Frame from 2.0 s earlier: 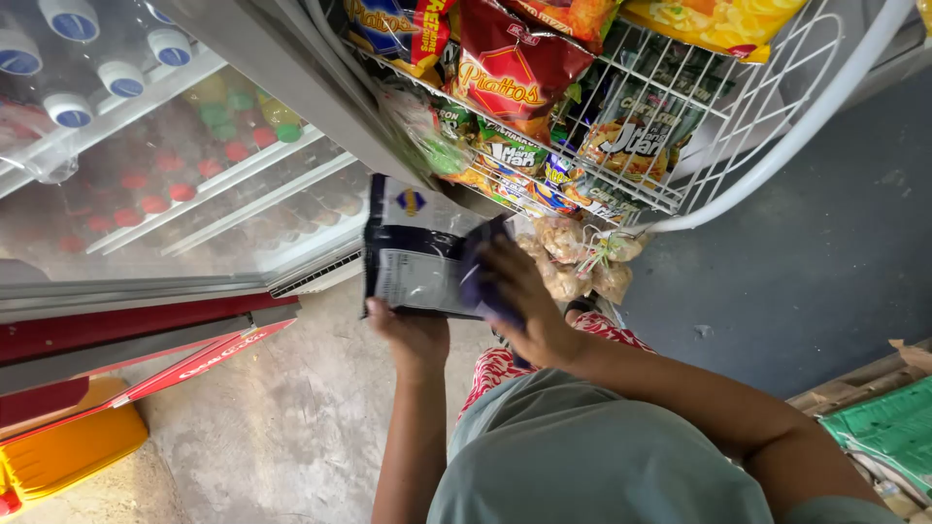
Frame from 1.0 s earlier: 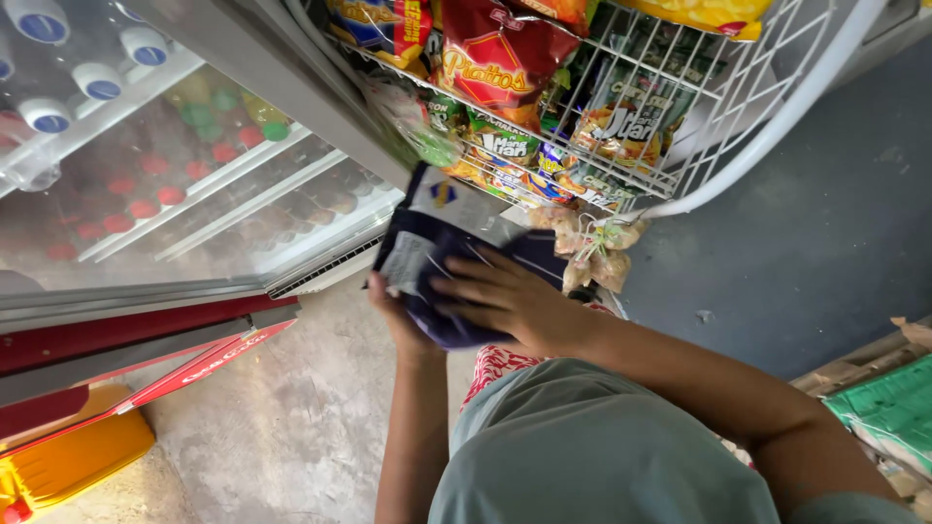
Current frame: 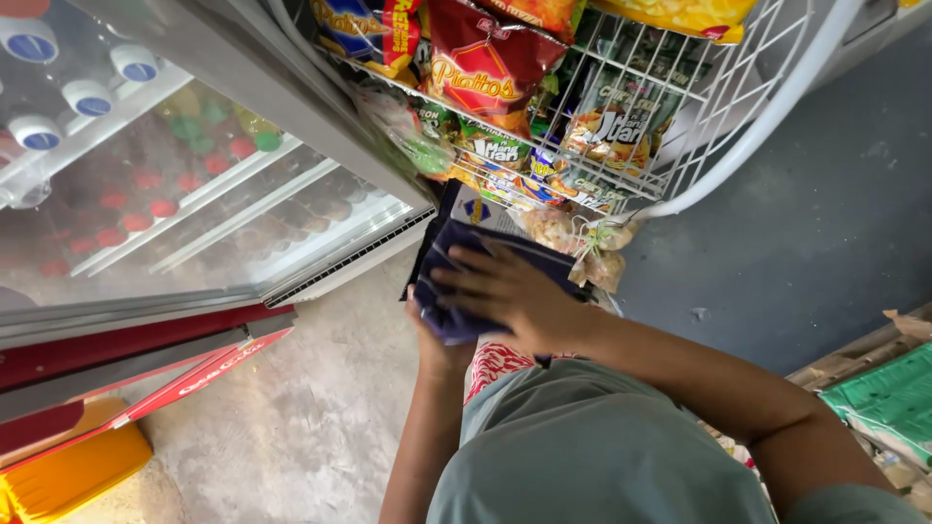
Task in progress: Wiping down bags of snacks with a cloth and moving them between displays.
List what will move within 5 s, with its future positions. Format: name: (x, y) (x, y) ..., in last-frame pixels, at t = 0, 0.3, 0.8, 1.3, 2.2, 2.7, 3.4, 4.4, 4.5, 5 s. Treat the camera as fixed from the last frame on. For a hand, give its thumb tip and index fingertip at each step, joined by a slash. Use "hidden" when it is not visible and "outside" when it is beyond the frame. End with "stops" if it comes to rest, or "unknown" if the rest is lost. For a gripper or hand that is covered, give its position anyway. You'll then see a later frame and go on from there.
navy striped cloth: (469, 279) (470, 265) (471, 219) (461, 237) (489, 250) (489, 254) (465, 280) (526, 277) (528, 287) (500, 243)
navy Piattos chip bag: (473, 259) (485, 264) (494, 279) (489, 281) (504, 285) (506, 278) (481, 266) (457, 258) (458, 253) (471, 266)
left hand: (399, 287)/(449, 247) (414, 286)/(449, 253) (415, 281)/(465, 248) (401, 276)/(449, 249) (461, 317)/(483, 283) (446, 301)/(481, 263) (397, 303)/(431, 267) (367, 282)/(412, 243) (374, 284)/(416, 242) (399, 280)/(444, 241)
right hand: (467, 334)/(438, 296) (471, 312)/(450, 282) (459, 249)/(450, 206) (459, 285)/(436, 245) (496, 288)/(481, 236) (483, 307)/(470, 252) (472, 339)/(441, 299) (527, 319)/(514, 280) (525, 346)/(511, 303) (500, 278)/(490, 233)

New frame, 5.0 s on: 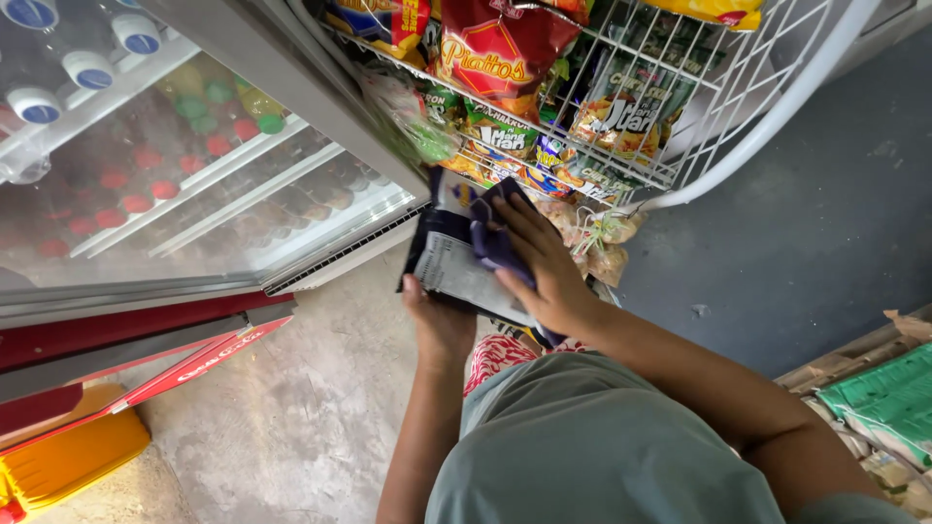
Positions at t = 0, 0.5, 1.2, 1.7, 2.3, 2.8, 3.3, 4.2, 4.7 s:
navy striped cloth: (498, 236) (458, 246) (483, 244) (525, 261) (491, 232) (514, 250) (483, 223) (508, 266) (532, 221)
navy Piattos chip bag: (469, 259) (477, 251) (490, 241) (454, 247) (459, 251) (461, 244) (495, 278) (477, 239) (498, 255)
left hand: (395, 275)/(441, 235) (392, 276)/(435, 242) (411, 268)/(455, 236) (366, 277)/(407, 236) (384, 276)/(432, 239) (373, 273)/(421, 231) (415, 274)/(472, 238) (427, 275)/(475, 239) (439, 254)/(488, 229)
right hand: (498, 271)/(487, 225) (450, 302)/(429, 259) (480, 293)/(455, 254) (523, 306)/(511, 262) (491, 290)/(472, 245) (501, 314)/(486, 263) (489, 268)/(475, 221) (499, 333)/(472, 289) (536, 268)/(523, 216)

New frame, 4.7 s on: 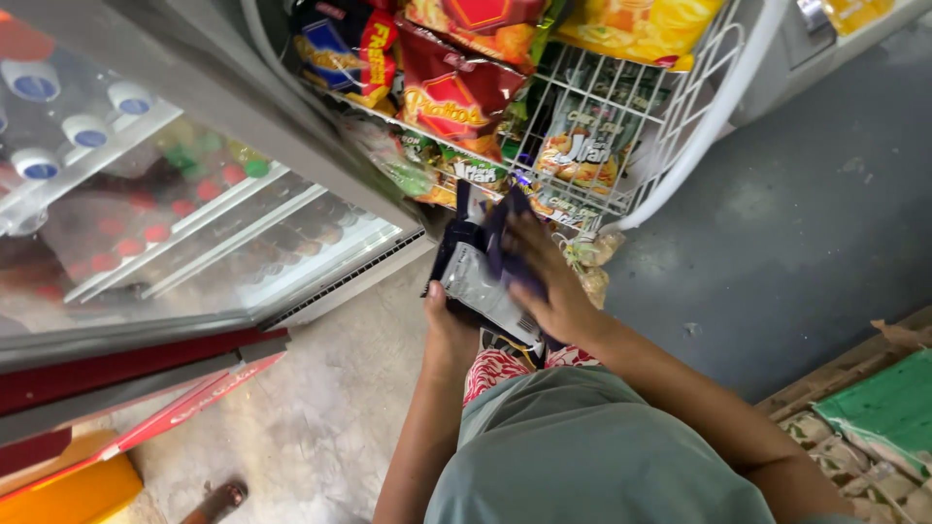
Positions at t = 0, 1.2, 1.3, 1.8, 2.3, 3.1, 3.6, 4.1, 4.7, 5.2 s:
navy striped cloth: (510, 245) (506, 256) (497, 236) (505, 257) (501, 253) (556, 317) (489, 297) (469, 289) (699, 73) (827, 33)
navy Piattos chip bag: (481, 277) (468, 259) (482, 270) (488, 270) (464, 276) (494, 313) (469, 303) (461, 319) (517, 114) (706, 18)
left hand: (422, 277)/(471, 252) (418, 274)/(455, 251) (432, 275)/(470, 253) (438, 291)/(475, 269) (394, 282)/(442, 257) (435, 285)/(415, 282) (442, 303)/(442, 294) (423, 307)/(418, 276) (432, 138)/(432, 103) outside
right hand: (515, 289)/(501, 240) (502, 305)/(493, 254) (489, 283)/(479, 227) (489, 313)/(473, 264) (497, 274)/(486, 231) (517, 333)/(508, 295) (480, 353)/(457, 312) (499, 338)/(465, 304) (662, 111)/outside outside

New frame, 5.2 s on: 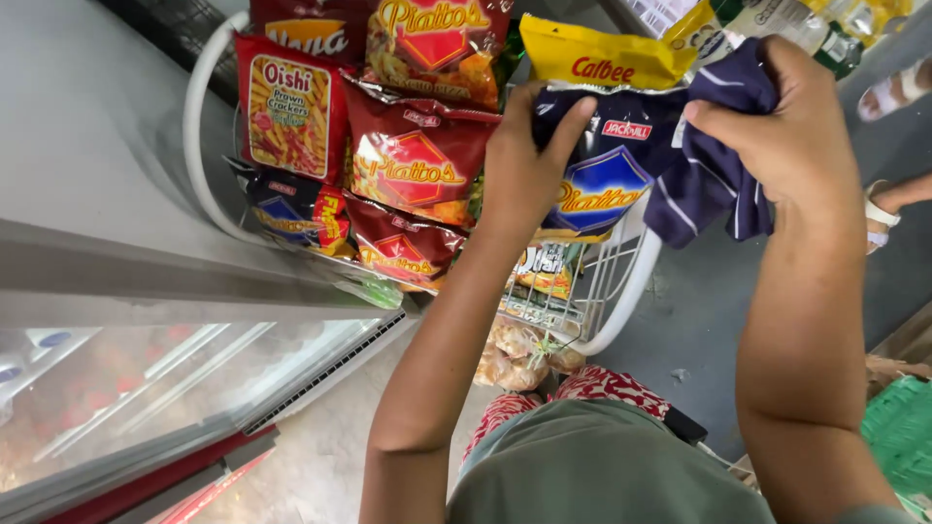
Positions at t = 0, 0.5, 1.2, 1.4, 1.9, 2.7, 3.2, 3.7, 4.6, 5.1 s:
navy striped cloth: (717, 153) (718, 138) (730, 148) (721, 141) (675, 118) (745, 38) (711, 23) (844, 49) (807, 128) (797, 132)
navy Piattos chip bag: (609, 163) (597, 146) (589, 156) (594, 150) (570, 124) (606, 64) stops
red Oishi prawn crackers bag: hidden hidden hidden hidden hidden outside outside (737, 101) (731, 172) (771, 152)
left hand: (587, 113)/(551, 89) (565, 259)/(520, 213) (538, 236)/(512, 211) (593, 237)/(553, 183) (596, 192)/(562, 121) outside outside (727, 79)/(691, 95) (700, 146)/(693, 144) (737, 129)/(753, 115)
right hand: (702, 116)/(731, 84) (703, 93)/(737, 63) (705, 101)/(732, 44) (687, 111)/(720, 74) (642, 83)/(677, 47) outside outside (855, 11)/outside (804, 174)/(786, 130) (815, 159)/(782, 119)

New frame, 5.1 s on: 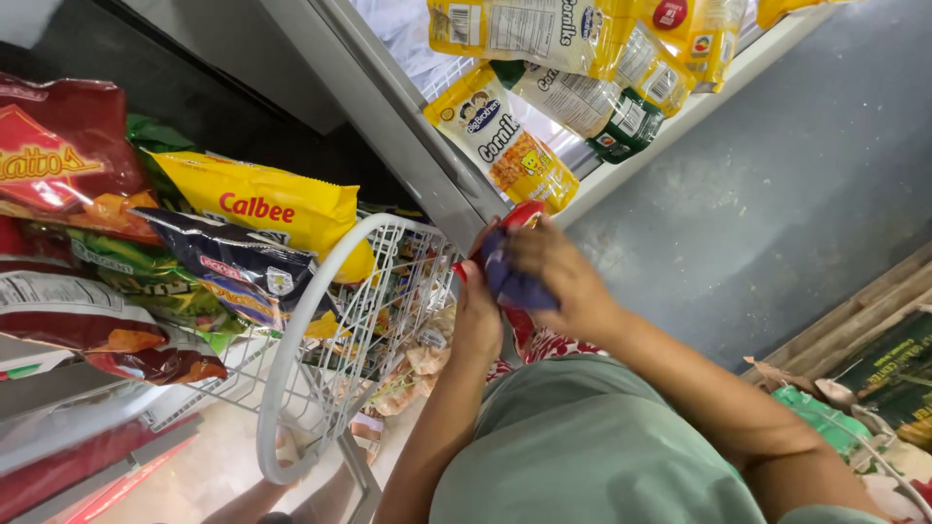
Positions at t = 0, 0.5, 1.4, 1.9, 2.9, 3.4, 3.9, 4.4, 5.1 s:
navy striped cloth: (513, 271) (513, 309) (559, 243) (588, 234) (511, 262) (529, 208) (483, 272) (538, 156) (279, 180)
red Oishi prawn crackers bag: (510, 277) (499, 260) (506, 289) (508, 269) (517, 234) (506, 253) (471, 213) (456, 222) (150, 166)
left hand: (466, 264)/(501, 236) (423, 222)/(479, 212) (450, 244)/(489, 249) (443, 227)/(469, 229) (493, 251)/(494, 228) (482, 243)/(480, 222) (438, 242)/(441, 221) (475, 305)/(436, 232) (240, 275)/(100, 242)
right hand: (520, 302)/(507, 253) (543, 341)/(499, 294) (518, 248)/(523, 210) (537, 235)/(555, 208) (514, 299)/(498, 238) (518, 242)/(516, 185) (482, 312)/(459, 248) (461, 191)/(443, 119) (228, 163)/(226, 123)

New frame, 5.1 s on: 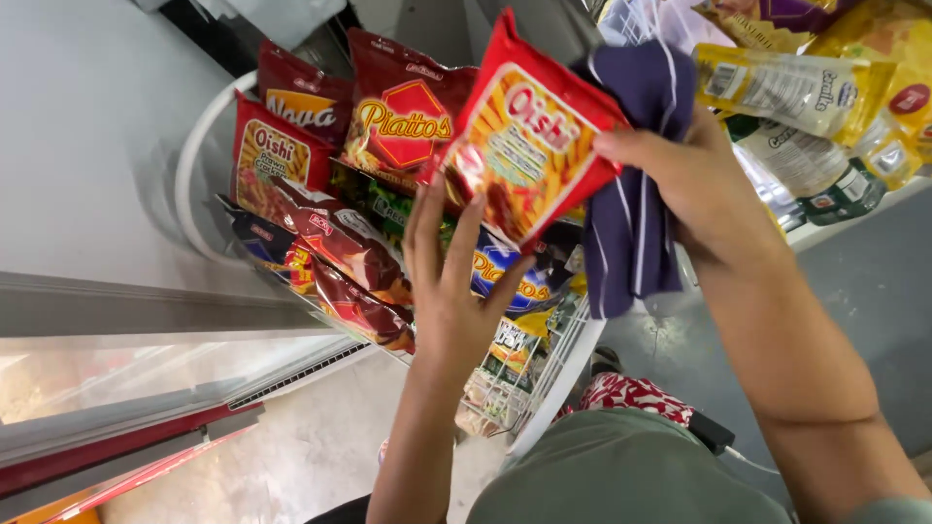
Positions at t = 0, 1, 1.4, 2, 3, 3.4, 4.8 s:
navy striped cloth: (638, 175) (485, 80) (885, 71) (894, 144) (779, 152) (733, 187) (691, 268)
red Oishi prawn crackers bag: (524, 138) (361, 162) (359, 150) stops
yellow Corniks pouch: (789, 87) (789, 87) (784, 79) (775, 66) (729, 191) (689, 226) (639, 195)
left hand: (530, 250)/(473, 192) (401, 190)/(315, 127) (805, 57)/outside (730, 82)/(759, 34) (722, 203)/(713, 211) (670, 250)/(672, 253) (654, 240)/(627, 232)
right hand: (610, 149)/(598, 116) (449, 93)/(468, 34) outside (880, 108)/(919, 90) (755, 189)/(766, 141) (705, 221)/(737, 164) (690, 301)/(689, 234)

